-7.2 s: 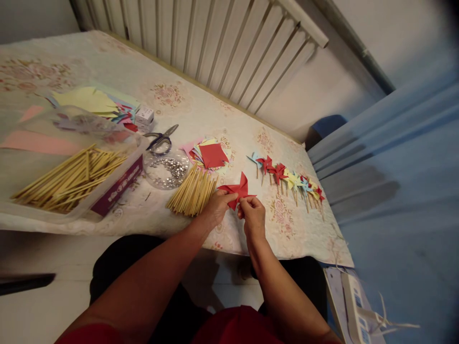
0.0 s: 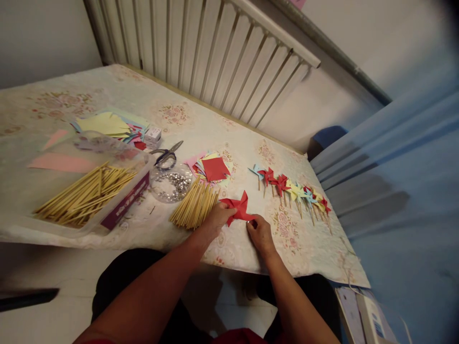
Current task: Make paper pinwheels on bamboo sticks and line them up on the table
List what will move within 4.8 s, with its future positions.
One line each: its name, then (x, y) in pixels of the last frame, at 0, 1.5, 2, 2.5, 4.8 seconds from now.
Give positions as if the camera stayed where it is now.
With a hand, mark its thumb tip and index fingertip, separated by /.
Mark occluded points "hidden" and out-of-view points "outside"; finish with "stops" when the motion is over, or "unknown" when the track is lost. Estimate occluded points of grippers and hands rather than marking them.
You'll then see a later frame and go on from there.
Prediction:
right hand: (251, 222)/(247, 218) (252, 216)/(252, 217) (250, 218)/(249, 217) (251, 218)/(249, 221) (244, 212)/(244, 212)

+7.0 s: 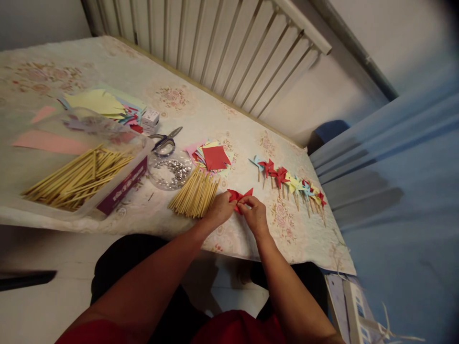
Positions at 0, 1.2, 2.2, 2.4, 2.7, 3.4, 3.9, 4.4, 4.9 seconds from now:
red paper pinwheel: (240, 199) (239, 199) (239, 198) (239, 197) (240, 198) (241, 202) (242, 202) (243, 205) (245, 215)
left hand: (234, 201)/(235, 204) (233, 201)/(234, 204) (233, 200)/(232, 203) (233, 199)/(232, 203) (233, 200)/(233, 203) (235, 201)/(238, 197) (235, 203)/(238, 201) (241, 207)/(241, 204) (240, 214)/(241, 213)
right hand: (240, 203)/(239, 206) (239, 203)/(239, 205) (238, 201)/(239, 203) (237, 201)/(242, 203) (237, 200)/(247, 194) (237, 204)/(240, 199) (238, 205)/(241, 202) (241, 207)/(243, 204) (242, 215)/(244, 213)

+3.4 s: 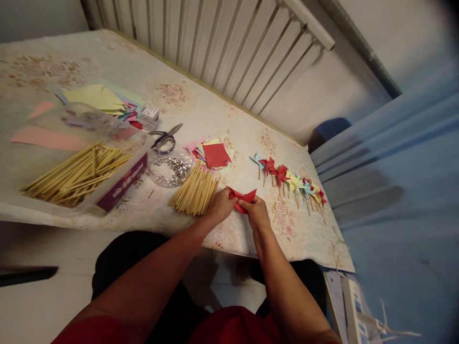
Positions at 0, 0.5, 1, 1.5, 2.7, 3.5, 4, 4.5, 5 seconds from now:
red paper pinwheel: (242, 200) (242, 200) (244, 203) (246, 212) (275, 224) (278, 232) stops
bamboo stick: hidden hidden hidden hidden hidden hidden hidden (222, 195) (236, 211)
left hand: (236, 198)/(238, 194) (235, 200)/(238, 199) (242, 204)/(241, 201) (240, 211)/(242, 210) (252, 241)/(247, 227) (242, 242)/(241, 247) (216, 209)/(215, 206) (217, 205)/(213, 202) (232, 220)/(233, 215)
right hand: (237, 201)/(240, 197) (239, 202)/(241, 199) (241, 205)/(243, 201) (242, 213)/(244, 210) (275, 229)/(275, 222) (279, 236)/(279, 229) stops

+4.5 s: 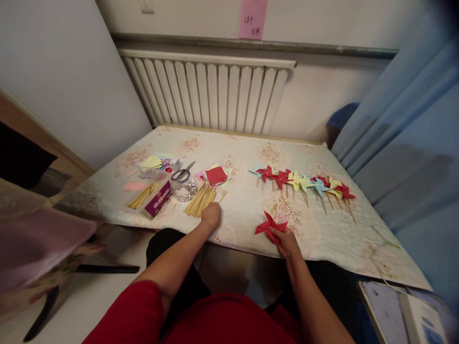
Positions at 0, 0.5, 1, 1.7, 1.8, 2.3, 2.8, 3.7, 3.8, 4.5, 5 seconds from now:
bamboo stick: (219, 203) (231, 213) (232, 212) (239, 206) (242, 214) (233, 225) (231, 229) (229, 230) stops
left hand: (215, 210)/(214, 209) (228, 220)/(232, 218) (233, 222)/(234, 224) (243, 205)/(243, 207) (246, 208)/(244, 207) (242, 211)/(240, 209) (241, 210)/(239, 211) (237, 210)/(235, 215) (237, 210)/(235, 215) (236, 212)/(237, 214) (236, 210)/(240, 210)

